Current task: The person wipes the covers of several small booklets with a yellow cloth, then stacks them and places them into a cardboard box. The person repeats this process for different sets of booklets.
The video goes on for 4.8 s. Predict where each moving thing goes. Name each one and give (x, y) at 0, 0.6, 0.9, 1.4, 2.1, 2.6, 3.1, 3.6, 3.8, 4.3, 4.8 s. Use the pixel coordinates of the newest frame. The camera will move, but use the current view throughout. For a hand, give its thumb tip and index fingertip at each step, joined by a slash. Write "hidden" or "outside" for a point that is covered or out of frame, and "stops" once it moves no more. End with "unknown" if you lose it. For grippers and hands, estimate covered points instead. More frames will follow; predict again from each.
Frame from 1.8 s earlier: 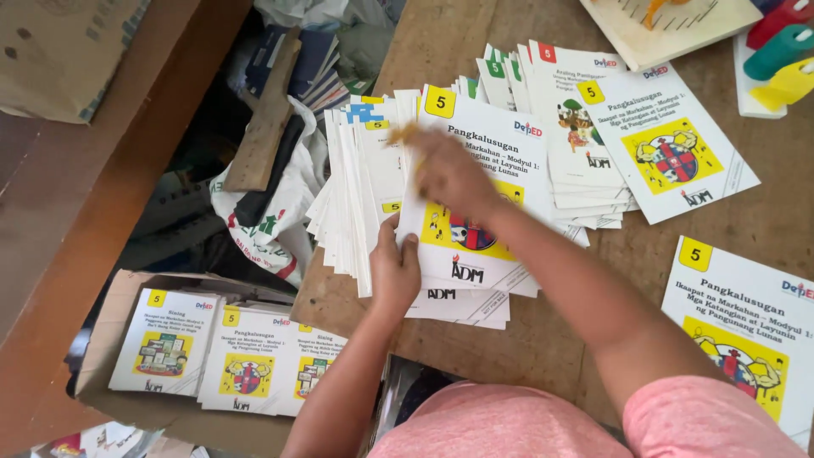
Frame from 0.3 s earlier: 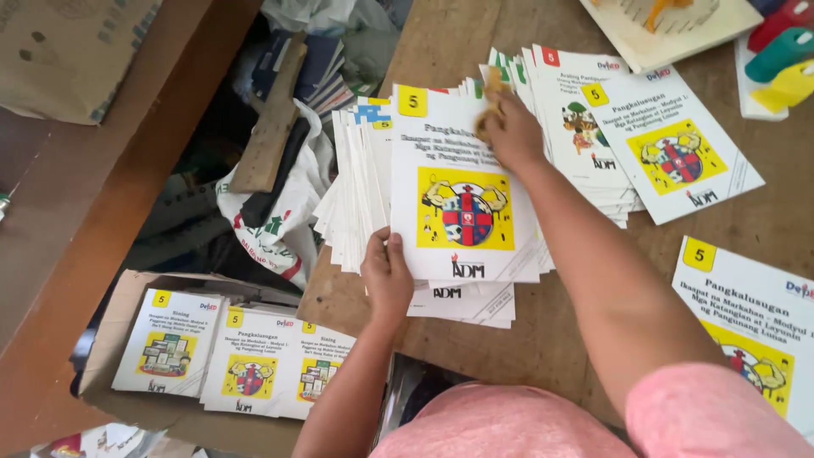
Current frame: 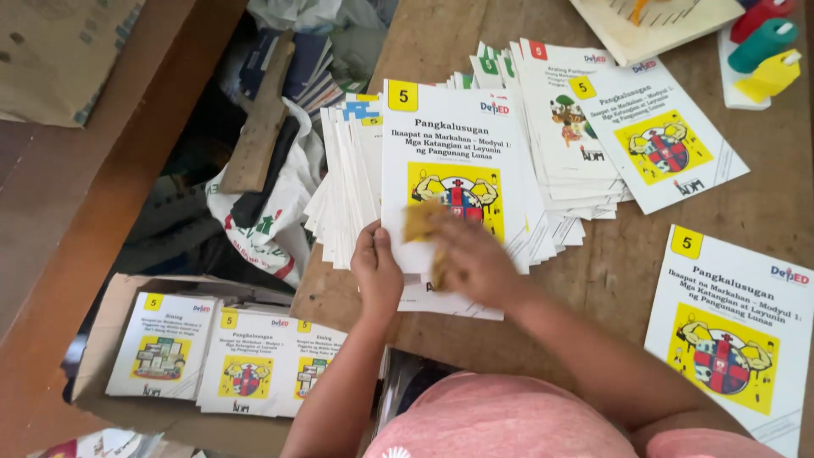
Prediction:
yellow cloth: (426, 232) (408, 219) (490, 208) (562, 210) (386, 194) (462, 223) (528, 156) (534, 164) (534, 164) (534, 164) (439, 134)
Pangkalusugan booklet with yellow picture: (455, 184) (463, 183) (463, 166) (450, 120) (484, 188) (476, 189) (381, 131) (701, 286) (722, 326) (727, 319) (727, 319)
Pangkalusugan booklet with yellow picture: hidden hidden (499, 185) (499, 185) (499, 185) (499, 185) (499, 185) (499, 185) (499, 185) (496, 183) (477, 180)
left hand: (376, 234)/(386, 225) (442, 255)/(411, 218) (507, 248)/(453, 189) (470, 168)/(469, 133) (446, 266)/(468, 256) (450, 256)/(452, 242) (286, 204)/(252, 209) (620, 344)/(613, 321) (629, 369)/(618, 349) (479, 249)/(431, 208) (426, 243)/(408, 217)
right hand: (440, 264)/(428, 237) (428, 255)/(415, 231) (508, 200)/(477, 180) (583, 209)/(568, 193) (411, 213)/(397, 186) (472, 255)/(467, 219) (570, 178)/(553, 142) (772, 341)/(793, 313) (788, 389)/(803, 357) (596, 235)/(624, 192) (447, 168)/(444, 155)

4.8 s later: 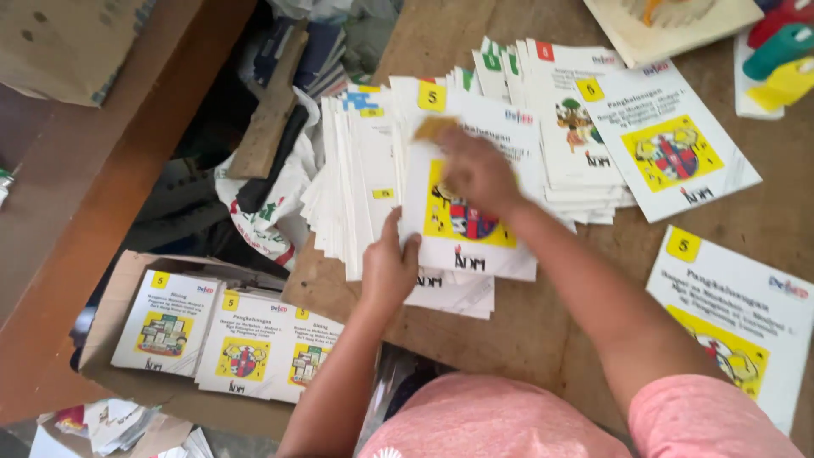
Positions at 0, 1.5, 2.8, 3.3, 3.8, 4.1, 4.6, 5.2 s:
yellow cloth: (436, 132) (493, 116) (455, 189) (394, 167) (464, 158) (509, 185) (496, 184) (496, 184)
Pangkalusugan booklet with yellow picture: (471, 181) (465, 190) (461, 174) (455, 173) (456, 189) (355, 202) (612, 211) (709, 355)
left hand: (416, 240)/(401, 214) (401, 243)/(394, 220) (447, 247)/(454, 246) (439, 263)/(447, 257) (429, 266)/(432, 265) (207, 227)/(212, 238) (513, 286)/(484, 236) (600, 372)/(596, 362)
right hand: (442, 167)/(440, 154) (486, 142)/(482, 127) (486, 212)/(475, 193) (415, 193)/(410, 182) (470, 193)/(468, 169) (508, 178)/(510, 178) (639, 290)/(664, 248) (752, 423)/outside

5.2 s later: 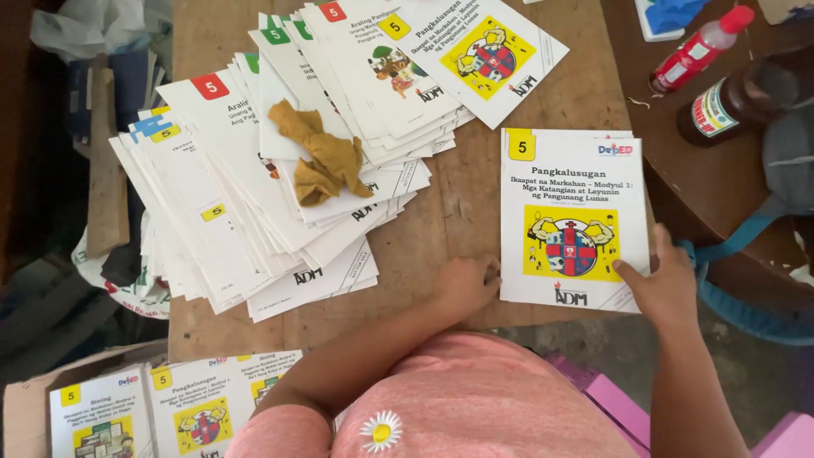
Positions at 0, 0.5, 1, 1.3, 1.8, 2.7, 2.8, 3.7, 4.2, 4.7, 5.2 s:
yellow cloth: (320, 158) (320, 158) (320, 158) hidden hidden (271, 154) (210, 206) (262, 199) (342, 137) (334, 120) (419, 86)
Pangkalusugan booklet with yellow picture: (481, 51) (478, 44) (457, 70) (252, 170) (192, 215) (223, 191) (225, 187) (230, 191) (242, 199) (162, 232) (137, 209)
left hand: (497, 279)/(494, 271) (501, 135)/(495, 96) (433, 107)/(443, 96) (211, 202)/(224, 193) (187, 265)/(173, 255) (276, 232)/(260, 217) (273, 233)/(259, 221) (248, 231)/(248, 223) (196, 248)/(228, 219) (185, 239)/(198, 232) (241, 223)/(254, 218)
right hand: (621, 263)/(661, 224) (520, 246)/(531, 211) (524, 242)/(529, 209) (430, 184)/(429, 183) (344, 152)/(308, 115) (228, 181)/(205, 136) (222, 218)/(181, 187) (235, 224)/(216, 187) (335, 141)/(330, 107) (332, 146)/(334, 138) (427, 74)/(424, 69)

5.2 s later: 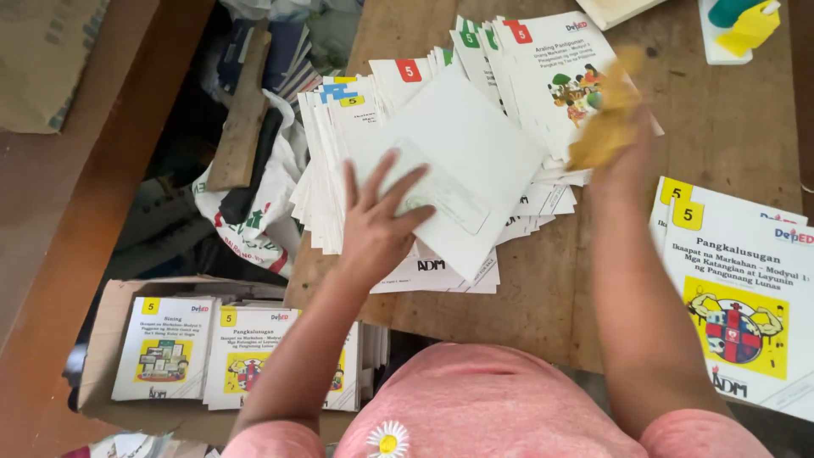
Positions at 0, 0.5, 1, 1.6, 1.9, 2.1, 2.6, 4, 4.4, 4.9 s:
yellow cloth: (607, 117) (443, 200) (473, 121) (482, 113) (465, 200) (482, 156) (509, 173) (504, 159) (472, 160) (439, 175)
Pangkalusugan booklet with yellow picture: (448, 172) (459, 155) (437, 181) (433, 179) (407, 173) (342, 151) (642, 236) (751, 266) stops
Araling Panlipunan booklet with red tab: (570, 87) (570, 87) (570, 87) (570, 87) (570, 87) (570, 87) (570, 87) (559, 90) (517, 84) (493, 81)
stack of white booklets: (420, 172) (420, 172) (420, 172) (420, 172) (420, 172) (420, 172) (420, 172) (442, 174) (444, 176) (424, 172)
left hand: (414, 204)/(431, 204) (392, 192)/(342, 169) (369, 211)/(368, 203) (363, 189)/(362, 178) (336, 177)/(332, 178) (267, 200)/(245, 183) (609, 371)/(636, 331) (504, 186)/(466, 131) (451, 162)/(379, 125) (451, 154)/(371, 108)
right hand: (618, 108)/(612, 102) (427, 208)/(422, 174) (453, 127)/(454, 127) (465, 135)/(475, 107) (455, 213)/(457, 179) (477, 153)/(493, 120) (694, 267)/(690, 234) (548, 119)/(594, 82) (507, 114)/(546, 88) (488, 112)/(507, 97)

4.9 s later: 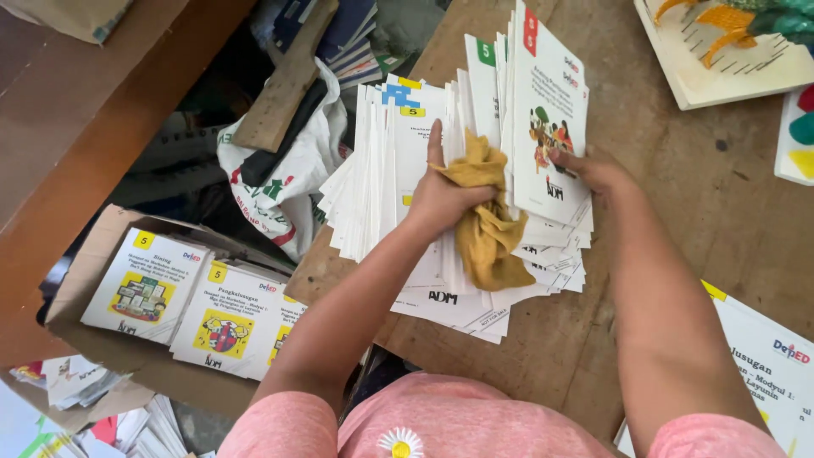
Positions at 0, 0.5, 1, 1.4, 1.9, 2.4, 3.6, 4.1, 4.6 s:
yellow cloth: (486, 216) (414, 283) (326, 254) (401, 219) (408, 204) (336, 190) (559, 150) (492, 125) (439, 115)
Araling Panlipunan booklet with red tab: (552, 127) (521, 187) (437, 156) (458, 162) (421, 166) (420, 152) (426, 165) (426, 170) (427, 191)
stack of white booklets: (460, 197) (452, 212) (419, 208) (417, 225) stops
left hand: (501, 196)/(432, 124) (416, 255)/(410, 200) (311, 205)/(294, 178) (396, 147)/(394, 132) (380, 237)/(338, 203) (360, 233)/(346, 216) (361, 237)/(342, 242) (357, 249)/(340, 250) (353, 255)/(339, 258)
right hand: (538, 156)/(559, 145) (521, 186)/(544, 162) (474, 185)/(517, 141) (533, 198)/(497, 107) (411, 178)/(420, 174) (352, 190)/(342, 165) (554, 148)/(562, 135) (482, 128)/(488, 112) (394, 122)/(380, 107)

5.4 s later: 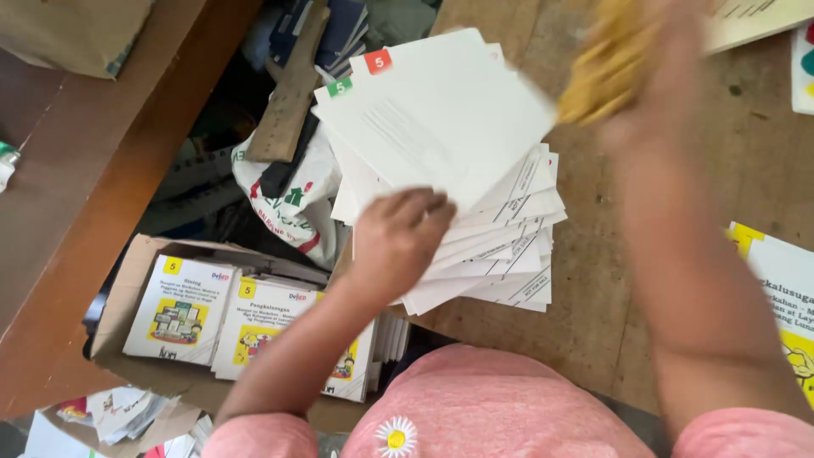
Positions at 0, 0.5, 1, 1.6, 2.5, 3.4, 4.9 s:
yellow cloth: (608, 66) (464, 136) (419, 125) (560, 76) (417, 162) (476, 169) (460, 157)
Araling Panlipunan booklet with red tab: (439, 121) (450, 149) (449, 139) (446, 137) (456, 154) (391, 82) (751, 326)
left hand: (444, 210)/(448, 209) (444, 238)/(445, 238) (439, 242)/(438, 240) (441, 243)/(441, 237) (443, 251)/(444, 249) (242, 129)/(235, 104) (709, 348)/(691, 319)
right hand: (571, 84)/(557, 67) (429, 163)/(421, 126) (392, 165)/(365, 133) (557, 77)/(554, 76) (375, 200)/(353, 180) (506, 118)/(499, 97) outside

